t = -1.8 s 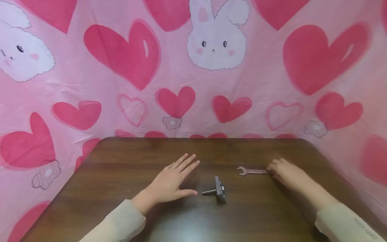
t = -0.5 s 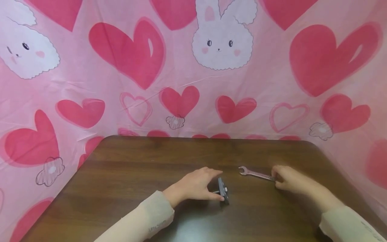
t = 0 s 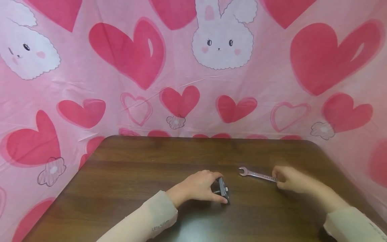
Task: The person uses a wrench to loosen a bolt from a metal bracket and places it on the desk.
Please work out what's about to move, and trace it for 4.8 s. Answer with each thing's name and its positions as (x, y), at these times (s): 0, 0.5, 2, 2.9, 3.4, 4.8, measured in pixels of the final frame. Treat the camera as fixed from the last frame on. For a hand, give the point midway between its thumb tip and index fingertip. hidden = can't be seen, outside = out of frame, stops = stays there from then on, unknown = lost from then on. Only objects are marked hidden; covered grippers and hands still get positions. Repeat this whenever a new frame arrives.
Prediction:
silver combination wrench: (267, 177) (266, 179) (238, 181) (227, 177) (225, 179) (235, 174)
square metal bracket with bolt: (224, 191) (224, 191) (201, 179) (199, 160) (200, 159) (209, 185)
left hand: (225, 191) (224, 193) (201, 182) (198, 164) (199, 164) (206, 188)
right hand: (277, 184) (276, 185) (248, 188) (233, 186) (229, 185) (241, 175)

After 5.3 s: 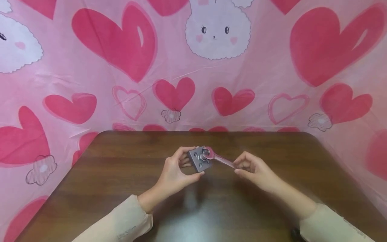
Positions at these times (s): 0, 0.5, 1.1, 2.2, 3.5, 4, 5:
silver combination wrench: (227, 162) (223, 163) (225, 167) (227, 168) (234, 155) (224, 155) (217, 159)
square metal bracket with bolt: (200, 159) (197, 150) (200, 158) (206, 182) (198, 158) (195, 140) (199, 145)
left hand: (200, 164) (198, 154) (200, 163) (205, 184) (195, 161) (194, 143) (198, 150)
right hand: (236, 169) (231, 172) (232, 175) (232, 167) (242, 159) (229, 164) (222, 169)

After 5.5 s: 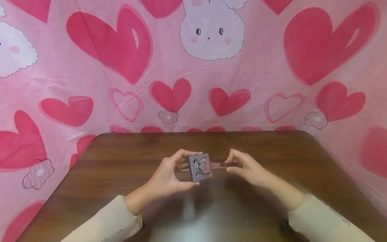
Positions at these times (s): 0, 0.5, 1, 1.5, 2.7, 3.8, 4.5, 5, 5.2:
silver combination wrench: (222, 165) (224, 174) (232, 163) (224, 160) (220, 172) (226, 178) (229, 162) (220, 162) (219, 164)
square metal bracket with bolt: (200, 167) (207, 191) (202, 177) (195, 151) (200, 164) (209, 198) (198, 165) (196, 155) (195, 154)
left hand: (198, 172) (205, 195) (200, 181) (195, 156) (200, 168) (206, 202) (197, 170) (196, 159) (195, 159)
right hand: (226, 169) (228, 173) (238, 166) (232, 169) (226, 178) (229, 179) (236, 166) (227, 170) (224, 171)

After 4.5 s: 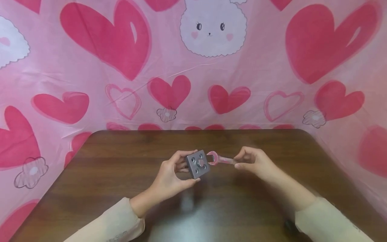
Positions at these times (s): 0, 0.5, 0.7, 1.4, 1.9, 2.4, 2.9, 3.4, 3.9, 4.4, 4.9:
silver combination wrench: (229, 161) (220, 161) (219, 162) (217, 166) (222, 169) (223, 172) (229, 161) (224, 158) (217, 161) (215, 164) (220, 165)
square metal bracket with bolt: (198, 164) (196, 153) (195, 153) (196, 161) (204, 181) (207, 191) (200, 170) (195, 153) (195, 152) (195, 153) (199, 161)
left hand: (197, 169) (196, 158) (195, 158) (195, 166) (202, 186) (205, 196) (197, 174) (193, 159) (194, 157) (194, 159) (198, 166)
right hand: (236, 165) (227, 169) (224, 170) (221, 171) (225, 170) (226, 171) (235, 163) (229, 164) (222, 168) (219, 172) (223, 169)

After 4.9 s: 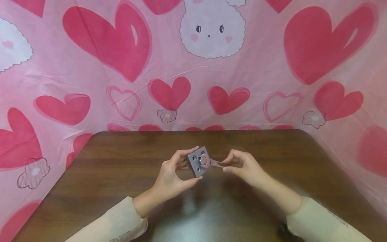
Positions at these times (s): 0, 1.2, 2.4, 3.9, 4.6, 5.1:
silver combination wrench: (220, 165) (224, 171) (218, 159) (221, 173) (225, 177) (224, 165)
square metal bracket with bolt: (199, 161) (208, 189) (192, 149) (204, 184) (207, 194) (195, 171)
left hand: (198, 166) (206, 192) (192, 153) (202, 188) (205, 198) (193, 175)
right hand: (223, 169) (227, 171) (222, 166) (222, 174) (225, 177) (229, 169)

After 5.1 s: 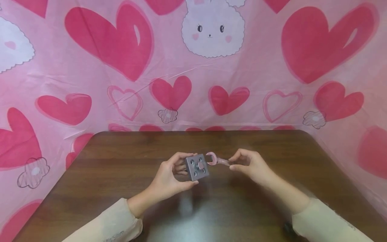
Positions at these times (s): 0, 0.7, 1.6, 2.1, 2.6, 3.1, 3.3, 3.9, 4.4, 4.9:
silver combination wrench: (226, 162) (218, 163) (221, 168) (224, 175) (227, 172) (225, 162) (224, 162) (218, 168) (221, 172) (223, 178)
square metal bracket with bolt: (197, 167) (197, 153) (204, 169) (209, 188) (209, 186) (200, 162) (200, 157) (199, 155) (203, 172) (209, 195)
left hand: (196, 172) (197, 157) (202, 175) (207, 192) (206, 189) (201, 166) (200, 161) (199, 160) (202, 178) (207, 198)
right hand: (231, 166) (221, 171) (223, 171) (224, 177) (229, 174) (229, 168) (226, 168) (219, 173) (223, 175) (222, 180)

